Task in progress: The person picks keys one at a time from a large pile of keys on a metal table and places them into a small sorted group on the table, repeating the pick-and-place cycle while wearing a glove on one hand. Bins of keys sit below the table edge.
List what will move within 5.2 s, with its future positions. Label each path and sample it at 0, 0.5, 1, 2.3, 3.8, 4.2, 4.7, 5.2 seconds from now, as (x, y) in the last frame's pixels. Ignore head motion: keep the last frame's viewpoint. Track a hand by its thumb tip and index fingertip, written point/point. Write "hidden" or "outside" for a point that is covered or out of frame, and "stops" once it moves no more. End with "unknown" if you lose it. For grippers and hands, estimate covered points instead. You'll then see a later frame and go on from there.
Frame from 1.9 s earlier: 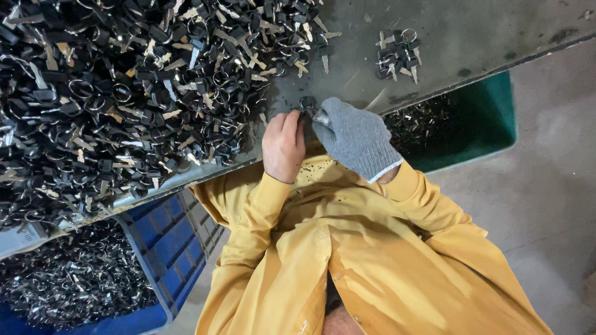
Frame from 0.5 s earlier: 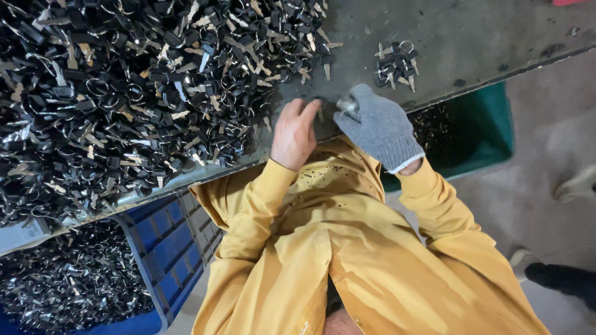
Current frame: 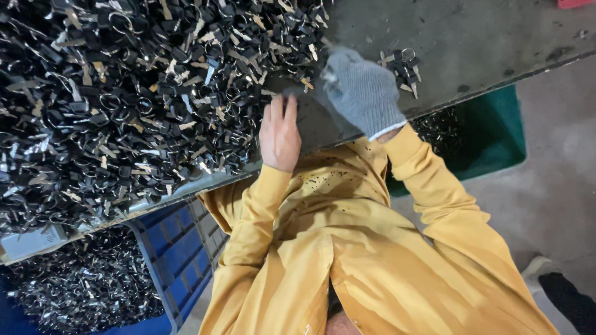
small trimming knife with wrapped handle: (329, 76) (393, 73) (378, 63) hidden (314, 135) (318, 131) (321, 143) (323, 136)
small bunch of black-headed keys: (402, 69) (426, 79) (450, 90) (430, 79) stops
pair of black-headed keys on a ring: (287, 94) (287, 129) (289, 126) (310, 120) (310, 127) (307, 121) (309, 135) (307, 130)
left hand: (288, 122)/(291, 94) (306, 135)/(290, 134) (298, 130)/(292, 124) (300, 139)/(302, 127) (299, 149)/(302, 138) (300, 141)/(298, 123) (311, 143)/(311, 122) (313, 141)/(312, 118)
right hand: (330, 86)/(334, 66) (388, 82)/(394, 61) (379, 69)/(382, 51) (325, 138)/(326, 129) (321, 140)/(325, 131) (320, 139)/(331, 128) (314, 148)/(323, 133) (318, 147)/(316, 127)

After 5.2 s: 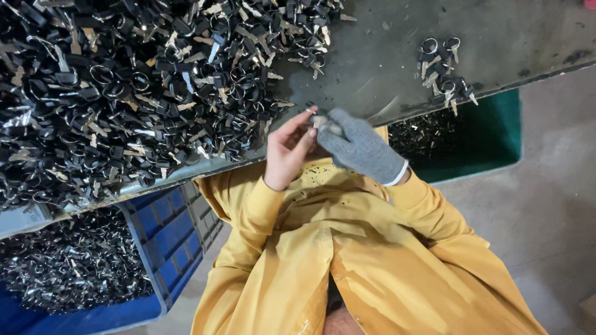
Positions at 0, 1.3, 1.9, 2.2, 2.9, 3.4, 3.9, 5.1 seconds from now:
small trimming knife with wrapped handle: (327, 126) (322, 120) (323, 128) (323, 129) (324, 131) (342, 113) (360, 86) (319, 120)
pair of black-headed keys on a ring: (311, 118) (304, 107) (306, 109) (306, 106) (310, 122) (323, 120) hidden (384, 72)
left hand: (316, 130)/(317, 105) (303, 126)/(300, 114) (305, 126)/(302, 111) (301, 133)/(308, 109) (307, 132)/(309, 112) (319, 129)/(324, 118) (295, 130)/(303, 102) (299, 126)/(297, 118)
right hand: (321, 136)/(320, 116) (319, 126)/(331, 116) (323, 133)/(330, 119) (320, 134)/(326, 120) (315, 142)/(328, 127) (324, 123)/(338, 107) (348, 96)/(362, 72) (319, 129)/(330, 119)

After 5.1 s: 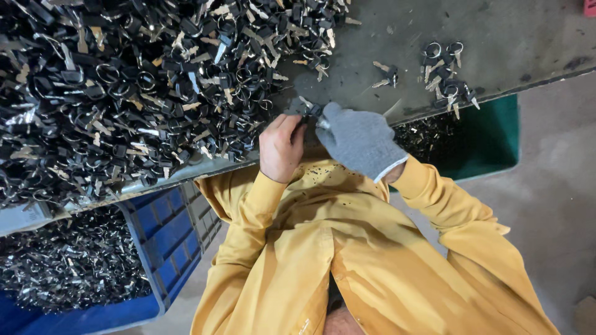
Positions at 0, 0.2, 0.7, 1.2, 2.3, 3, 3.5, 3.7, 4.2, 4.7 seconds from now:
small trimming knife with wrapped handle: (322, 122) (322, 122) (319, 127) (315, 128) (333, 116) (328, 126) (320, 119) (323, 124) (324, 128) (320, 123)
pair of black-headed keys on a ring: (306, 109) (309, 111) (305, 110) (307, 108) (316, 118) (314, 110) stops
left hand: (302, 127)/(300, 119) (302, 128)/(301, 119) (302, 126)/(295, 105) (301, 126)/(300, 107) (306, 131)/(307, 121) (305, 122)/(303, 113) (305, 124)/(305, 115) (306, 131)/(307, 118) (305, 137)/(308, 121) (305, 135)/(307, 124)

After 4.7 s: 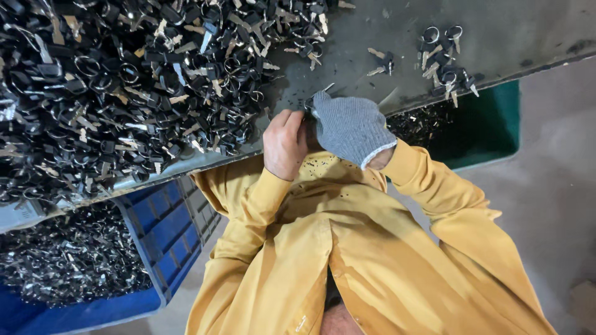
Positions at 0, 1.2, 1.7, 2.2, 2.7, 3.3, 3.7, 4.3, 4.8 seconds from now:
small trimming knife with wrapped handle: (315, 114) (343, 92) (323, 111) (311, 113) (312, 117) (314, 121) (307, 117) (319, 117) (331, 107)
pair of black-headed keys on a ring: (311, 102) (327, 88) (339, 64) stops
left hand: (300, 127)/(302, 115) (312, 118)/(309, 96) (296, 114)/(296, 105) (294, 120)/(295, 111) (293, 122)/(298, 101) (295, 116)/(293, 100) (292, 122)/(294, 103) (295, 115)/(305, 89) (304, 102)/(303, 90)
right hand: (322, 122)/(327, 111) (331, 104)/(349, 88) (322, 117)/(332, 100) (313, 119)/(320, 109) (318, 125)/(322, 114) (316, 129)/(323, 118) (311, 120)/(315, 110) (309, 129)/(318, 107) (321, 118)/(335, 96)

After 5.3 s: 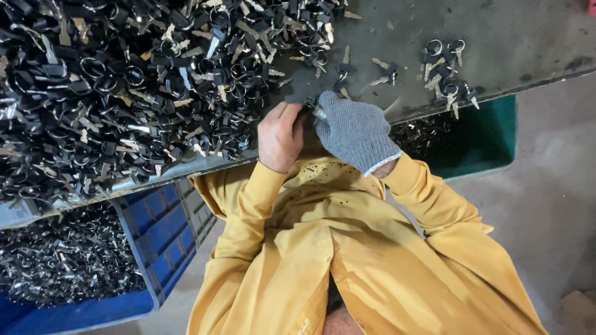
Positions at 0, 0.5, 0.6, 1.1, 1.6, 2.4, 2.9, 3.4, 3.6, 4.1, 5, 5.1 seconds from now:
small trimming knife with wrapped handle: (319, 113) (317, 108) (319, 109) (318, 112) (321, 124) (321, 116) (337, 100) (469, 110) (476, 110) (400, 102) (329, 121) (327, 119)
small bunch of black-headed keys: (448, 75) (448, 75) (448, 75) (448, 75) (448, 75) (448, 75) (448, 75) (452, 111) (453, 125) hidden hidden hidden
pair of black-headed keys on a ring: hidden hidden hidden hidden hidden hidden hidden (289, 98) (283, 106) (285, 110) (305, 103) (304, 104)
left hand: (300, 118)/(300, 106) (298, 114)/(300, 107) (298, 113)/(295, 106) (296, 120)/(296, 108) (301, 121)/(306, 100) (303, 126)/(304, 116) (301, 86)/(311, 53) (290, 116)/(293, 102) (278, 118)/(279, 104) (276, 116)/(281, 101) (307, 119)/(305, 107) (305, 120)/(302, 110)
right hand: (317, 119)/(326, 108) (318, 112)/(328, 105) (319, 115)/(331, 108) (316, 126)/(323, 116) (313, 130)/(322, 115) (322, 121)/(331, 111) (343, 100)/(336, 86) (463, 122)/(468, 98) (473, 120)/(478, 105) (394, 109)/(398, 83) (324, 123)/(338, 114) (320, 126)/(335, 120)

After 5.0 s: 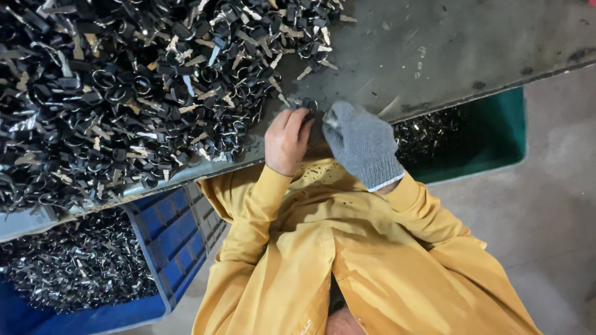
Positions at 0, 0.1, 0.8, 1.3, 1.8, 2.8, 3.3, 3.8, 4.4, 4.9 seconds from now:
small trimming knife with wrapped handle: (331, 122) (329, 120) (322, 118) (320, 127) (327, 130) (343, 111) (339, 115) (348, 100) (316, 116) (327, 121)
pair of black-headed keys on a ring: (306, 106) (305, 106) (309, 110) (308, 103) (313, 119) (324, 125) (323, 123) (313, 114) (315, 105) (315, 107)
left hand: (309, 121)/(306, 110) (308, 122)/(304, 113) (305, 126)/(302, 112) (305, 126)/(307, 107) (311, 132)/(310, 112) (318, 132)/(320, 117) (317, 123)/(321, 119) (308, 121)/(310, 110) (304, 123)/(304, 112) (304, 123)/(303, 114)
right hand: (326, 125)/(338, 115) (322, 127)/(337, 121) (322, 123)/(333, 114) (321, 129)/(329, 120) (321, 135)/(331, 122) (332, 129)/(334, 109) (326, 131)/(339, 99) (332, 111)/(348, 87) (332, 123)/(337, 114) (324, 129)/(337, 119)

